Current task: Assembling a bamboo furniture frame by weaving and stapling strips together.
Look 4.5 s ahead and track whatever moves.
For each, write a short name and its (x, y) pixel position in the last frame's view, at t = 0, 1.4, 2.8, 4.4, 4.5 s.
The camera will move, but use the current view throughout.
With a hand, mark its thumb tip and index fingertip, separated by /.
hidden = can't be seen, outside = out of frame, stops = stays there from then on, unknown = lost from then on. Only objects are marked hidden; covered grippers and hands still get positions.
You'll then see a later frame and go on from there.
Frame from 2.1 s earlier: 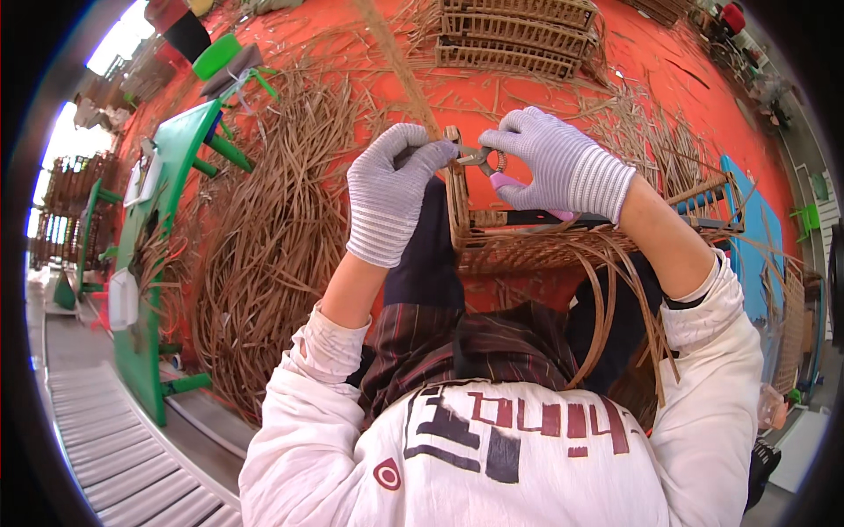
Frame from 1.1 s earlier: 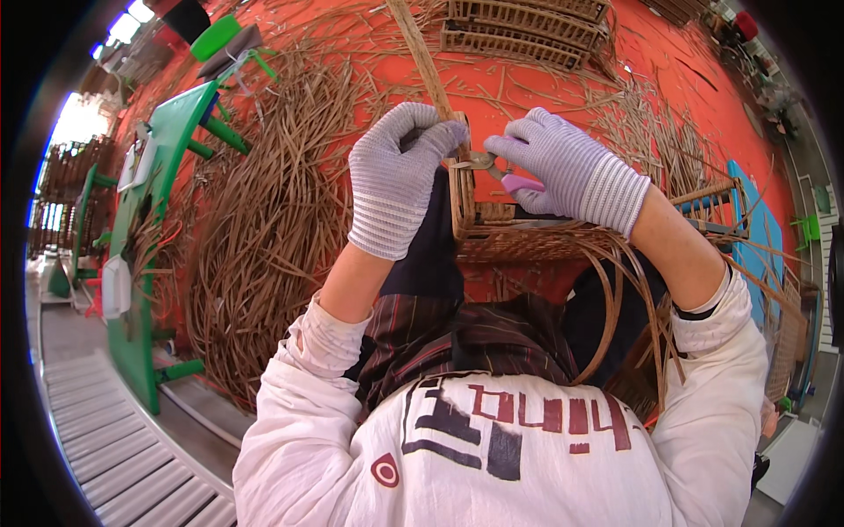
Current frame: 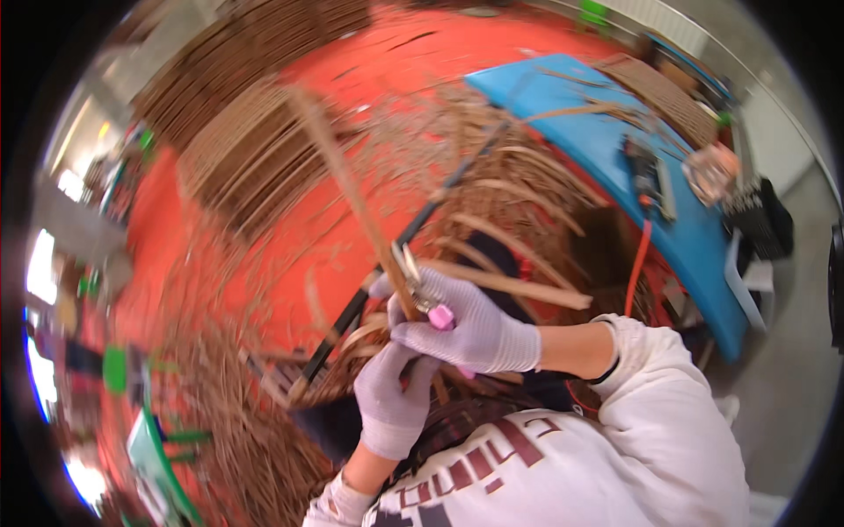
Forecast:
woven bamboo furniture frame: (422, 263) (395, 326) (344, 374) (344, 305) (351, 303)
left hand: (434, 356)/(426, 346) (278, 390)/(269, 380) (324, 372)/(308, 362) (226, 279)/(226, 273) (224, 277)/(223, 269)
right hand: (403, 335)/(378, 295) (685, 138)/(674, 127) (252, 357)/(264, 354) (388, 279)/(374, 271) (398, 285)/(387, 281)

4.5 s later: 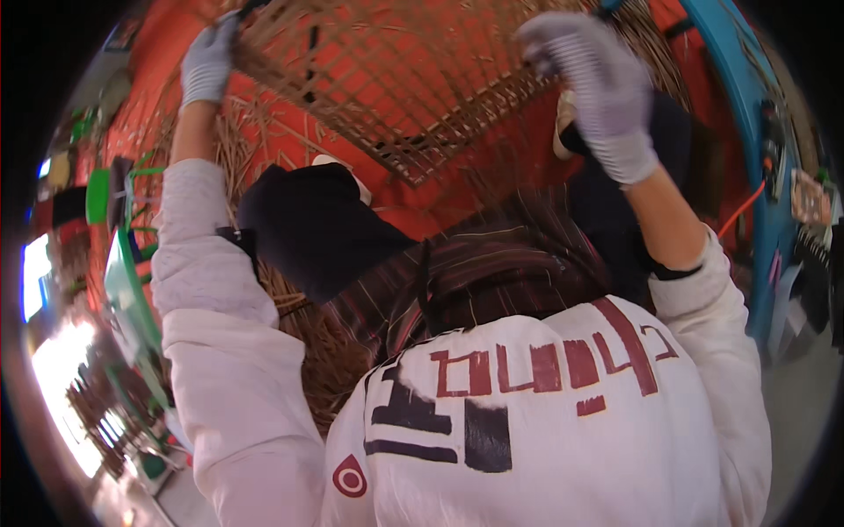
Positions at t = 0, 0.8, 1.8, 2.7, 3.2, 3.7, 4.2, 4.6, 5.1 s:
woven bamboo furniture frame: (409, 72) (381, 86) (396, 83) (414, 31) (413, 31) (408, 31) (417, 24) stops
left hand: (231, 23)/(234, 17) (214, 95)/(216, 97) (385, 154)/(389, 172) (385, 69)/(392, 92) (384, 72)/(387, 92) (384, 66)/(388, 88) (379, 71)/(382, 93) (379, 74)/(379, 97) (375, 80)/(376, 102)
right hand: (553, 47)/(531, 35) (481, 178)/(472, 174) (475, 182)/(468, 185) (426, 111)/(450, 100) (427, 112)/(449, 105) (463, 99)/(468, 97) (466, 97)/(471, 89) (460, 93)/(463, 86) (466, 87)/(468, 75)

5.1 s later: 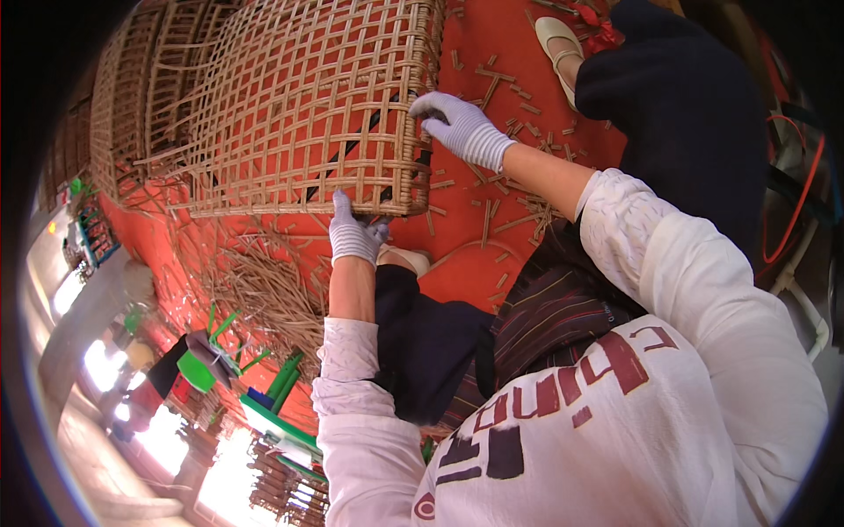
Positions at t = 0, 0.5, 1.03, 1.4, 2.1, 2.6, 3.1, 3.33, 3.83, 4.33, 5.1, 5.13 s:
left hand: (334, 187)/(356, 194) (334, 193)/(357, 199) (333, 197)/(355, 201) (332, 200)/(356, 204) (331, 206)/(353, 213) (332, 209)/(355, 214) (328, 216)/(350, 220) (328, 217)/(351, 222) (329, 221)/(352, 223) (329, 224)/(352, 226) stops
right hand: (425, 124)/(417, 106) (434, 100)/(428, 84) (428, 104)/(419, 99) (433, 88)/(424, 74) (429, 89)/(426, 88) (431, 80)/(420, 66) (438, 77)/(425, 70) (448, 65)/(437, 54) (427, 85)/(414, 78) (432, 72)/(426, 61) (436, 62)/(428, 49) (437, 63)/(428, 52)

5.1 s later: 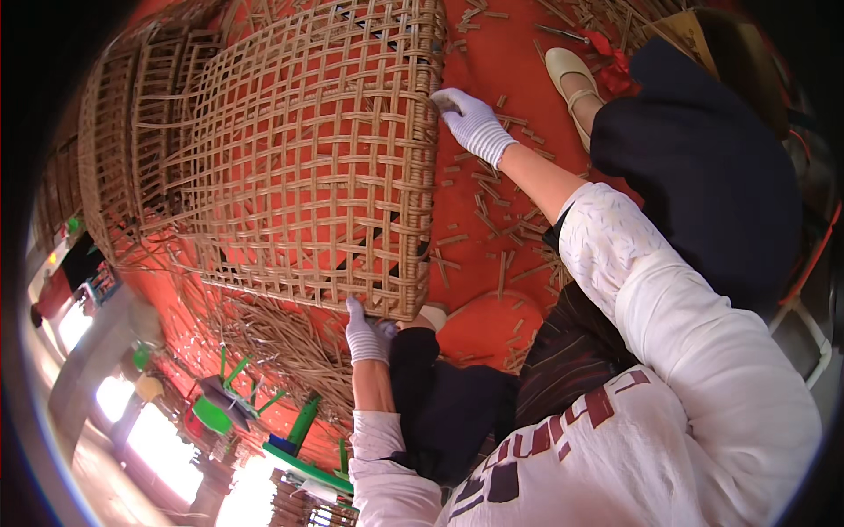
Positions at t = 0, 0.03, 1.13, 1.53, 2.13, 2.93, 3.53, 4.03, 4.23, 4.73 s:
woven bamboo furniture frame: (316, 158) (317, 159) (315, 157) (317, 161) (382, 152) (327, 180) (458, 292) (515, 451) outside outside
left hand: (347, 295)/(370, 291) (347, 295)/(370, 291) (358, 289)/(381, 292) (366, 287)/(388, 290) (413, 270)/(417, 279) (261, 319)/(277, 306) (295, 425)/(277, 422) (443, 462)/(423, 448) (481, 485)/(446, 467) outside
right hand: (446, 111)/(435, 96) (447, 113)/(436, 99) (448, 97)/(431, 88) (458, 90)/(443, 71) (511, 64)/(518, 65) (511, 75)/(521, 75) (485, 316)/(471, 295) (523, 517)/outside outside outside

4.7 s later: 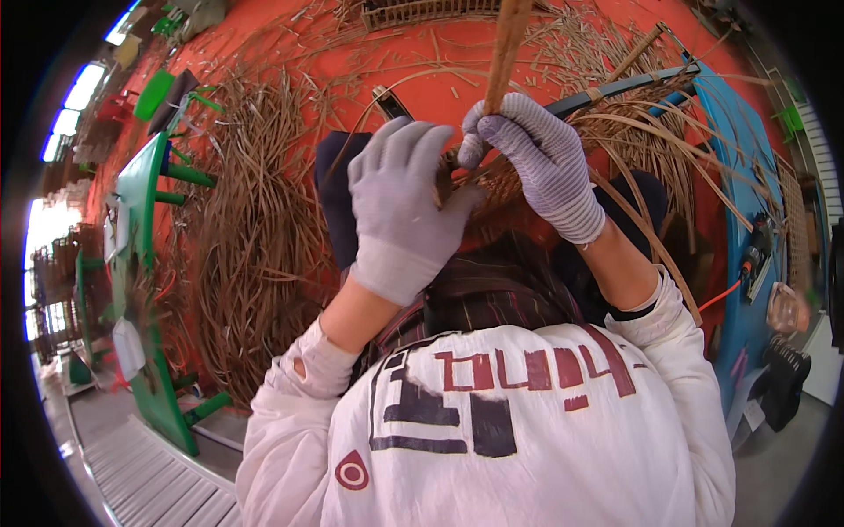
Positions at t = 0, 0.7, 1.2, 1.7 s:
woven bamboo furniture frame: (567, 138) (561, 120) (497, 139) (495, 143)
left hand: (470, 193)/(450, 132) (489, 164)/(467, 138) (473, 168)/(458, 126) (479, 174)/(452, 132)
right hand: (492, 124)/(472, 118) (411, 89)/(394, 87) (499, 57)/(470, 64) (499, 64)/(468, 66)

